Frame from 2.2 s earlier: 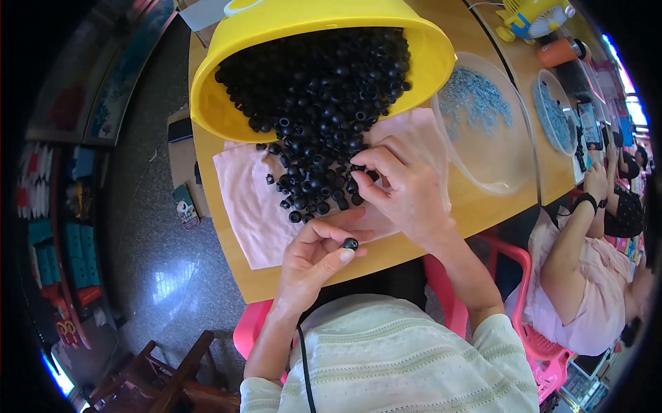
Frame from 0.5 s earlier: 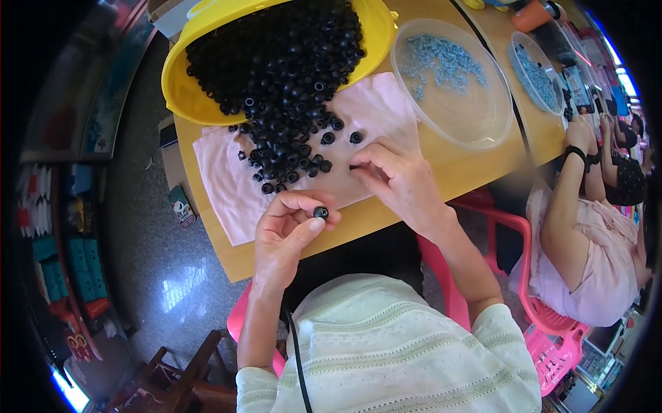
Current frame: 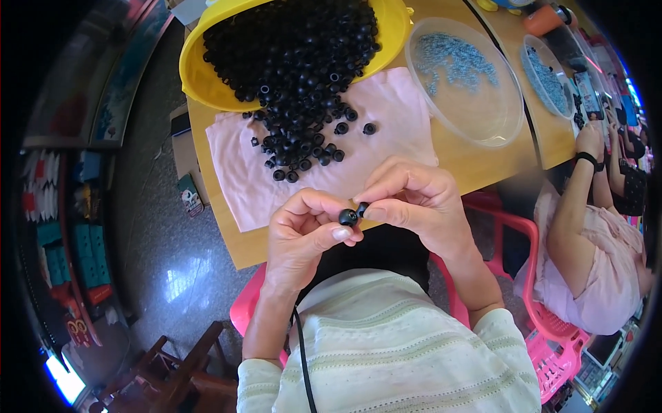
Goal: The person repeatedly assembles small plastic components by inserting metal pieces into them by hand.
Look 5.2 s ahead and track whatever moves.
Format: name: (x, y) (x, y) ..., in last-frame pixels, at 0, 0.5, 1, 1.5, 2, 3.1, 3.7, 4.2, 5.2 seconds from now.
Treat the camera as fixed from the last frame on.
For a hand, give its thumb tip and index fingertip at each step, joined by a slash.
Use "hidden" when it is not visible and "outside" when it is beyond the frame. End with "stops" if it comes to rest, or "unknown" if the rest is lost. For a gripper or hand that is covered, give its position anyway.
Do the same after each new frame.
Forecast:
round black plastic shell: (348, 218) (353, 220) (363, 218) (328, 191) hidden hidden hidden hidden hidden
round black plastic shell: (369, 129) (369, 129) (369, 129) (369, 129) (367, 133) (362, 220) (335, 197) (342, 202) (330, 182)
small black plastic plunger: hidden hidden hidden hidden hidden (374, 221) (381, 202) (360, 141) (361, 139)
left hand: (344, 228)/(334, 211) (347, 231)/(343, 217) (355, 229)/(346, 217) (328, 199)/(314, 182) outside (361, 232)/(349, 209) (343, 213)/(332, 199) (344, 213)/(336, 195) (325, 191)/(324, 177)
right hand: (373, 211)/(366, 203) (370, 223)/(367, 207) (370, 222)/(370, 208) (372, 199)/(370, 172) (375, 143)/(375, 124) (383, 229)/(386, 214) (390, 211)/(398, 204) (376, 149)/(380, 143) (443, 100)/(445, 92)

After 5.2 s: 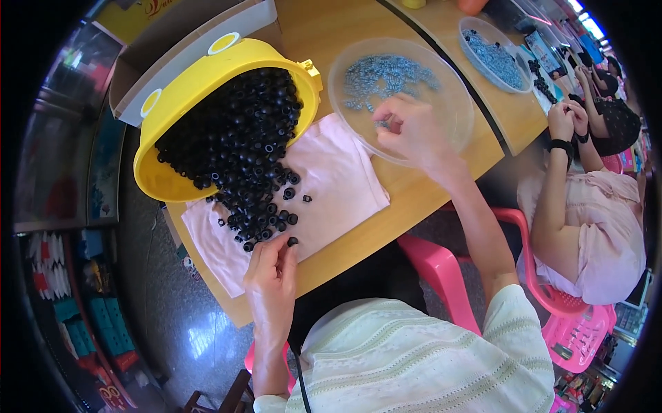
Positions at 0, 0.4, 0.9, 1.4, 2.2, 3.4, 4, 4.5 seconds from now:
tangled bunch of metal springs: (384, 123) (328, 167) (330, 165) (332, 164) (339, 164) (324, 181) (330, 171) (313, 184)
left hand: (291, 251)/(286, 239) (317, 184)/(313, 171) (313, 191)/(312, 177) (321, 204)/(322, 191) (308, 204)/(311, 192) (312, 196)/(309, 178) (301, 184)/(301, 175) (305, 196)/(303, 179)
right hand: (382, 130)/(381, 120) (331, 172)/(326, 162) (342, 174)/(331, 160) (348, 175)/(334, 154) (347, 175)/(339, 155) (336, 182)/(327, 176) (334, 180)/(333, 168) (330, 194)/(324, 181)

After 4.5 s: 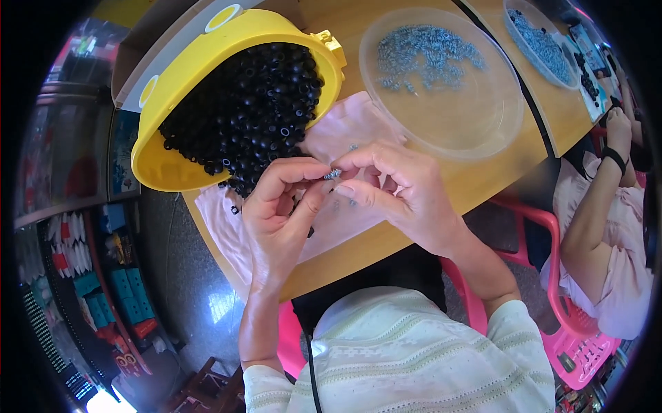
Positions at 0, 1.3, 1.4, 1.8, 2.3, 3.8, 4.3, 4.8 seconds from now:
tangled bunch of metal springs: (333, 174) (343, 179) (342, 178) (339, 181) (347, 176) (359, 206) (357, 206) (361, 210)
left hand: (324, 188)/(322, 169) (335, 189)/(336, 175) (336, 187)/(332, 176) (327, 180)/(334, 185) (340, 191)/(334, 177) (350, 218)/(347, 204) (345, 213)/(344, 205) (354, 221)/(345, 197)
right hand: (352, 187)/(346, 171) (360, 176)/(353, 180) (361, 178)/(354, 181) (358, 182)/(353, 184) (364, 171)/(361, 181) (371, 207)/(369, 205) (369, 212)/(372, 202) (374, 213)/(371, 210)

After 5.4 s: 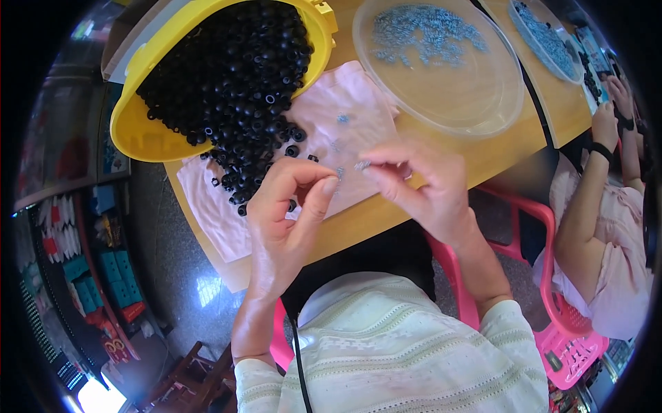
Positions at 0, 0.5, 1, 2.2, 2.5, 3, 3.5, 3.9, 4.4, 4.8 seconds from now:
tangled bunch of metal springs: (361, 165) (371, 153) hidden (350, 189) (350, 190) (351, 185) (366, 171) (367, 177) (367, 185) (367, 185)
small clump of bluish metal springs: (342, 119) (342, 119) (342, 119) (342, 119) (342, 119) (342, 119) (342, 119) (342, 119) (342, 119) (329, 119)
left hand: (331, 182)/(329, 175) (348, 178)/(354, 149) (316, 208)/(316, 193) (335, 204)/(339, 183) (340, 197)/(340, 179) (340, 195)/(341, 179) (335, 188)/(332, 175) (329, 180)/(330, 163) (328, 145)/(331, 129) (324, 133)/(326, 117)
right hand: (373, 175)/(371, 160) (388, 159)/(379, 154) (374, 168)/(375, 162) (362, 190)/(361, 189) (364, 189)/(364, 187) (363, 189)/(367, 186) (373, 179)/(377, 170) (380, 170)/(384, 162) (381, 165)/(382, 158) (377, 183)/(380, 176)

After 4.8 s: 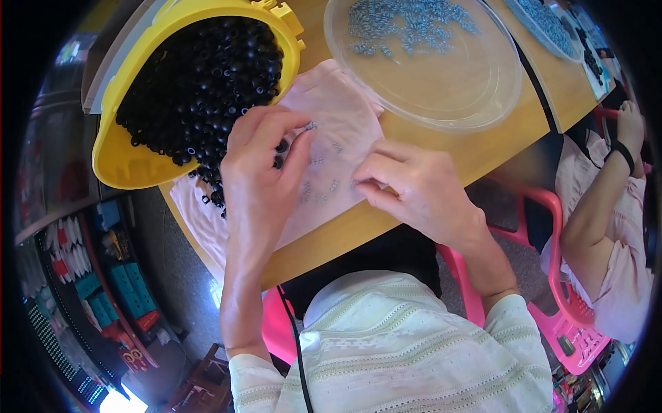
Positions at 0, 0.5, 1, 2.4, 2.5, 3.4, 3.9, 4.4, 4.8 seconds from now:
small clump of bluish metal springs: (309, 126) (316, 204) (323, 201) (312, 154) (314, 154) (327, 137) (320, 145) (324, 156) (317, 155)
left hand: (306, 140)/(306, 125) (309, 212)/(307, 197) (310, 204)/(316, 194) (306, 159)/(299, 152) (304, 153)/(297, 150) (317, 158)/(312, 131) (313, 161)/(310, 143) (317, 171)/(317, 148) (309, 158)/(303, 150)
right hand: (368, 186)/(370, 180) (344, 199)/(338, 182) (337, 204)/(328, 189) (330, 162)/(325, 159) (330, 164)/(324, 158) (345, 139)/(337, 135) (339, 149)/(333, 148) (339, 159)/(338, 159) (334, 166)/(329, 160)

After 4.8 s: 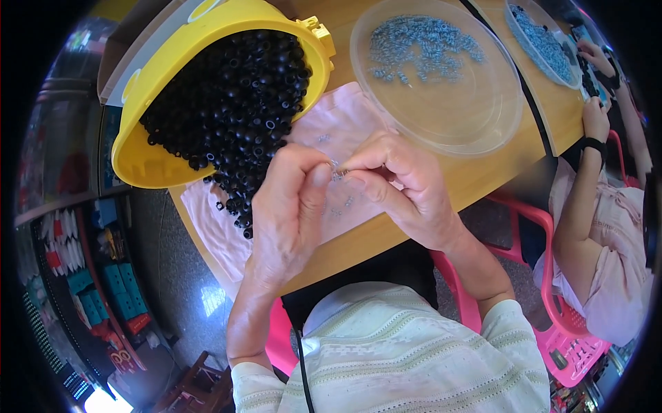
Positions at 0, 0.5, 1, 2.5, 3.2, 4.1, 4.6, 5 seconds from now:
round black plastic shell: hidden hidden hidden (296, 218) (302, 220) (297, 278) (313, 285) (304, 286)
small clump of bluish metal springs: (338, 170) (359, 138) (338, 172) hidden hidden hidden hidden hidden
single small metal spring: hidden hidden hidden (333, 301) (336, 312) (302, 282) (314, 283) (308, 286)
left hand: (328, 173)/(323, 165) (322, 167)/(321, 154) (325, 187)/(326, 163) (292, 223)/(288, 217) (299, 223)/(295, 214) (290, 285)/(292, 262) (308, 293)/(307, 274) (300, 290)/(301, 272)
right hand: (352, 182)/(348, 176) (372, 147)/(373, 135) (351, 179)/(354, 169) (343, 305)/(342, 300) (348, 316)/(349, 311) (317, 291)/(308, 275) (320, 291)/(328, 280) (322, 271)/(323, 259)

